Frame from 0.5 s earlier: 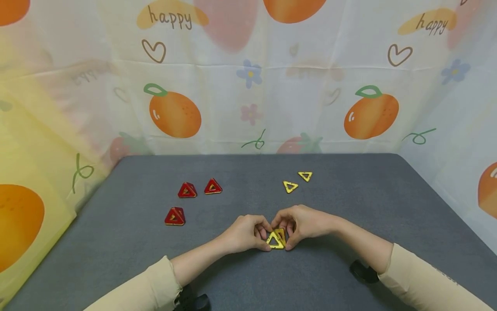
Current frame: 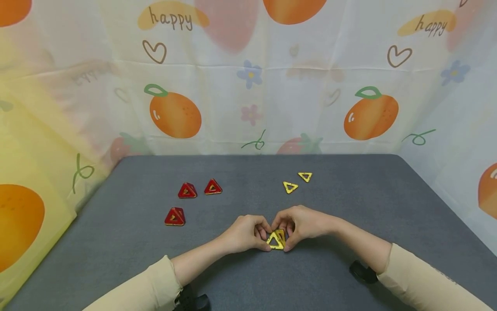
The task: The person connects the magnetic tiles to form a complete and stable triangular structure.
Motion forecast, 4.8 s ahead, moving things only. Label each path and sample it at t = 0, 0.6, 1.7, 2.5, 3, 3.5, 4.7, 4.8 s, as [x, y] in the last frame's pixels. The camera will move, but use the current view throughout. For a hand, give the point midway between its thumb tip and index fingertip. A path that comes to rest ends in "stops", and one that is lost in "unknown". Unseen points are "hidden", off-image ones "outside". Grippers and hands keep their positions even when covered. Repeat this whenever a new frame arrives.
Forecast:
red and yellow triangular tile: [290, 187] [290, 187] [290, 187] [290, 187] [290, 187] [289, 189] [261, 215] [260, 222]
left hand: [266, 241] [265, 241] [265, 230] [286, 184] [285, 186] [287, 189] [259, 214] [258, 221]

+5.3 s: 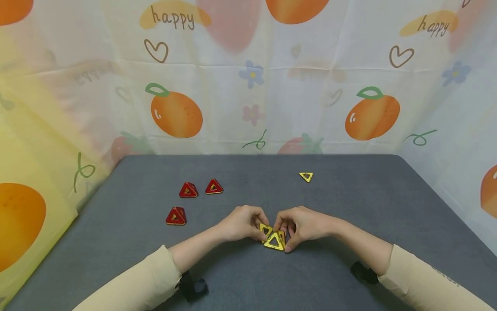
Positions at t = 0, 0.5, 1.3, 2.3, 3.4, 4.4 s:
right hand: [274, 241] [276, 240] [275, 239] [275, 238] [302, 174] [302, 173]

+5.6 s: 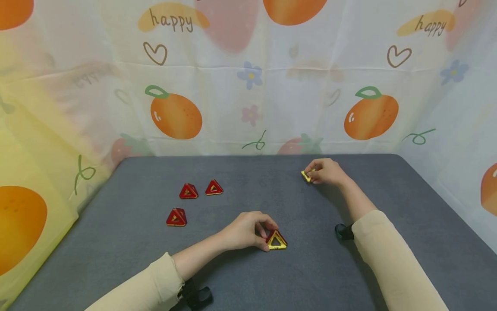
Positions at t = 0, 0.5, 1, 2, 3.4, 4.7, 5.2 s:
red and yellow magnetic tile assembly: [276, 240] [277, 240] [277, 240] [276, 241] [277, 240] [211, 206] [207, 214]
red and yellow triangular tile: [306, 176] [299, 183] [286, 216] [276, 239] hidden hidden hidden
left hand: [270, 239] [270, 239] [269, 239] [269, 239] [269, 240] [202, 208] [198, 214]
right hand: [301, 173] [292, 186] [283, 213] [271, 235] [279, 242] [213, 207] [208, 214]

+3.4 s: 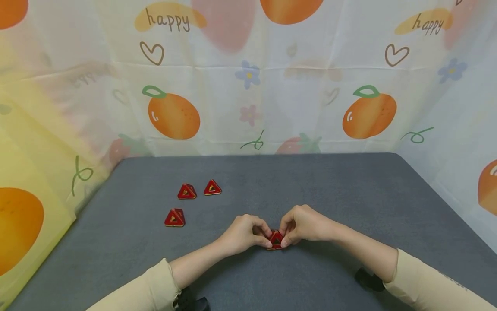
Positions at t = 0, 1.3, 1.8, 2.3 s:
red and yellow magnetic tile assembly: [276, 240] [209, 207] [205, 214] [205, 214]
left hand: [267, 240] [200, 208] [196, 215] [223, 169]
right hand: [277, 242] [211, 207] [207, 214] [246, 184]

